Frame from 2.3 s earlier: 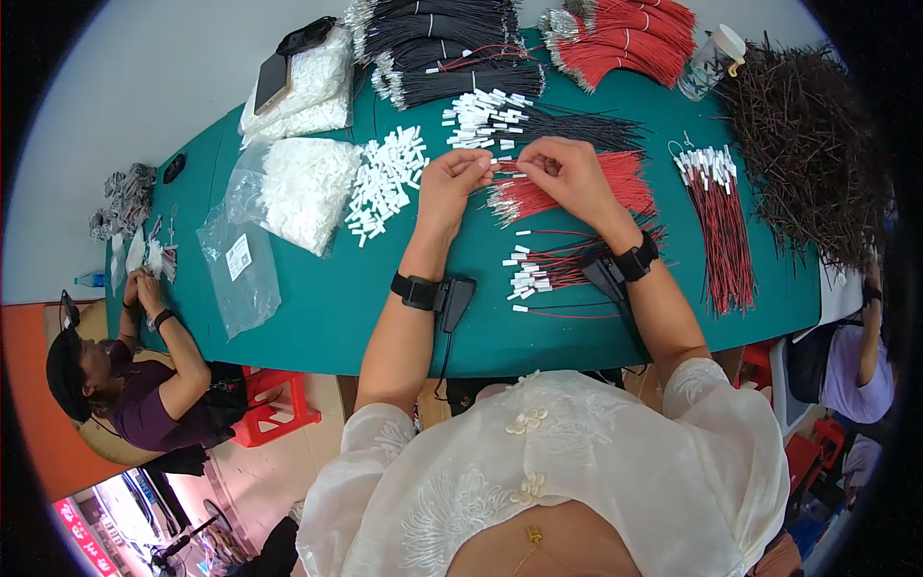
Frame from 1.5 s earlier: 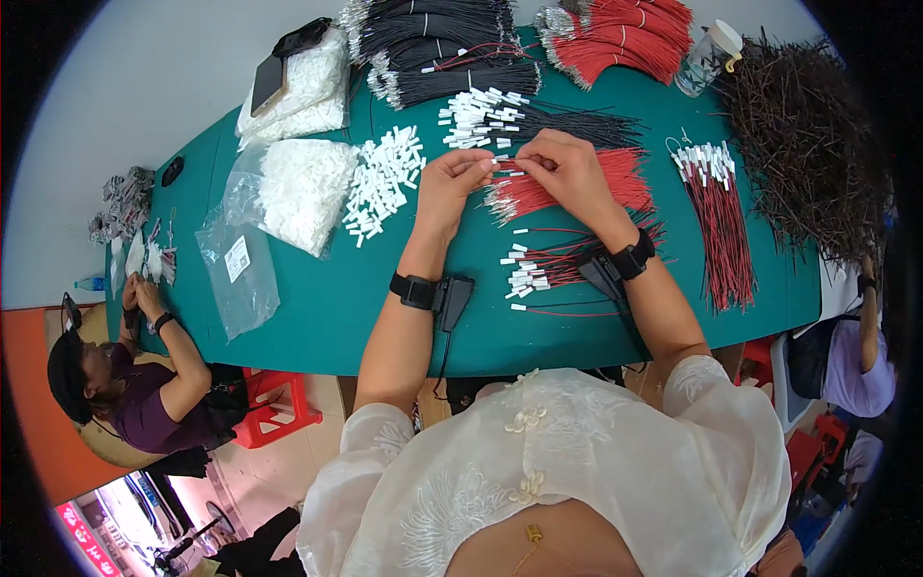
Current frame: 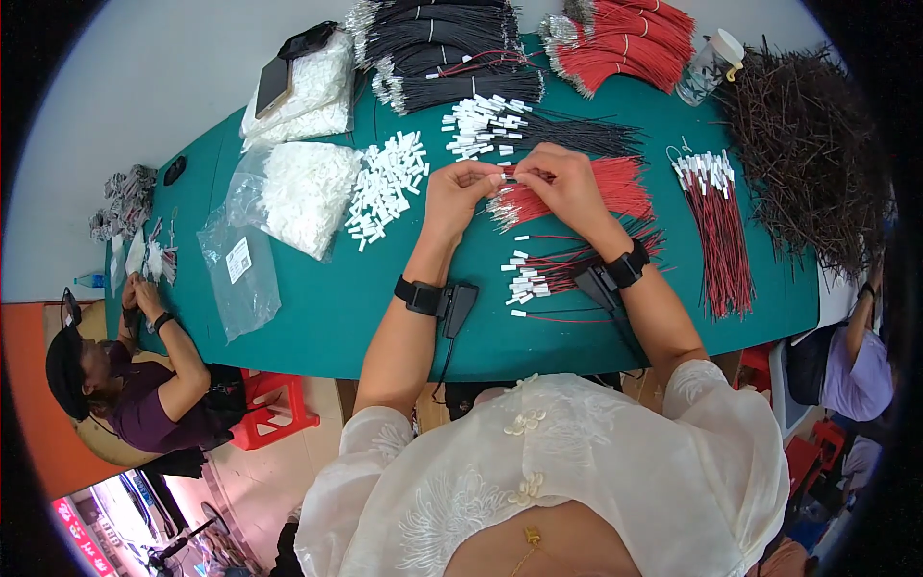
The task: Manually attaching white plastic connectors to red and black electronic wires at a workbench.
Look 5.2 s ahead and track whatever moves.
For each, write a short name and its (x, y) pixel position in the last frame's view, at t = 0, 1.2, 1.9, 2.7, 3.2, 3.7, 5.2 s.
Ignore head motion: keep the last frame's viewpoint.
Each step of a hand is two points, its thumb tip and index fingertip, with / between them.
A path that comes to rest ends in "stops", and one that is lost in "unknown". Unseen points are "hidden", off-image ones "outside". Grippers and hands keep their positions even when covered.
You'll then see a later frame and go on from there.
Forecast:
black wire with white connector: (503, 175) (505, 169) (504, 161) (504, 161) (489, 161) (488, 157) (496, 164)
left hand: (500, 174)/(500, 168) (499, 165)/(503, 160) (492, 169)/(495, 160) (491, 168)/(489, 158) (487, 165)/(487, 159) stops
right hand: (522, 173)/(522, 167) (521, 171)/(522, 164) (539, 179)/(540, 174) (533, 152)/(537, 155) (526, 181)/(527, 171) (519, 185)/(520, 178) (526, 165)/(527, 157)

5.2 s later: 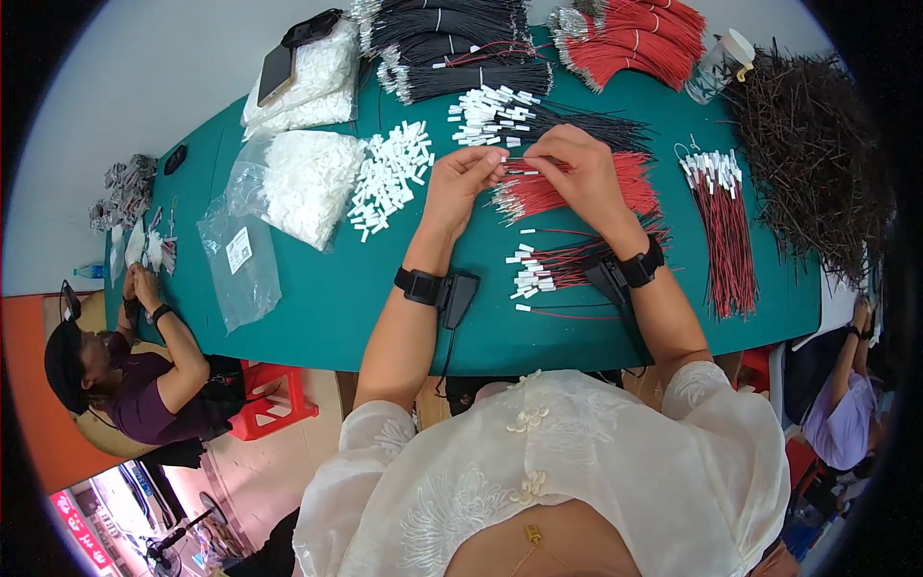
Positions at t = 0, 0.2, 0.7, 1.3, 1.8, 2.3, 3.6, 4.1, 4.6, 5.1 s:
black wire with white connector: (503, 157) (503, 157) (502, 156) (497, 153) (498, 150) (504, 155) (514, 164) (511, 164) (536, 232) (555, 299)
red wire with metal terminal: (519, 159) (520, 158) (520, 156) (520, 157) (522, 153) (520, 157) (520, 166) (520, 166) (547, 232) (570, 303)
right hand: (534, 159)/(535, 152) (535, 159)/(536, 151) (534, 159)/(536, 151) (535, 160)/(537, 152) (537, 158)/(538, 150) (535, 161)/(536, 154) (529, 166)/(532, 161) (530, 164)/(532, 160) (567, 204)/(570, 195) (537, 169)/(540, 164)

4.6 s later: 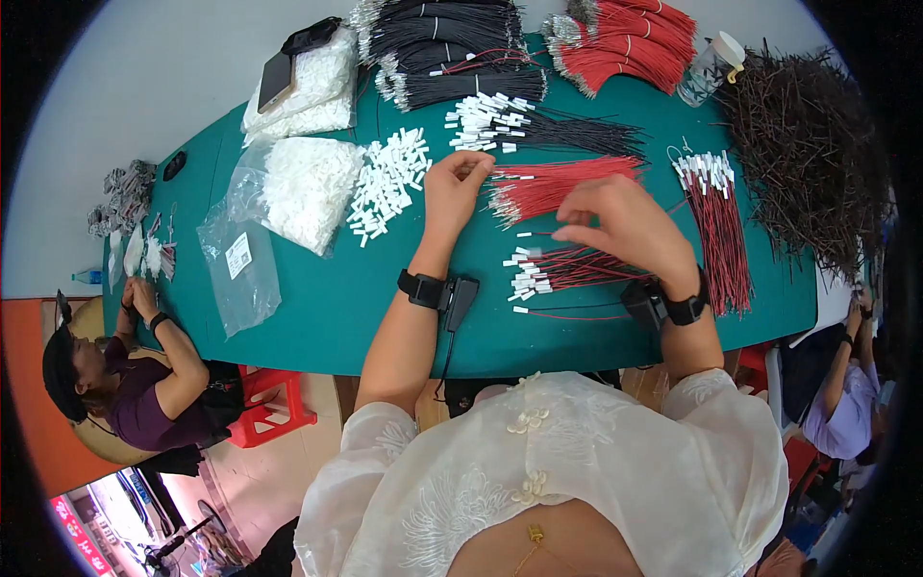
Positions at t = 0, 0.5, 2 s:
black wire with white connector: (534, 235) (554, 301) (554, 301)
red wire with metal terminal: (544, 236) (568, 305) (568, 305)
black wire with white connector: hidden (515, 176) (494, 158)
right hand: (564, 208)/(567, 199) (534, 174)/(537, 170) (546, 155)/(543, 148)

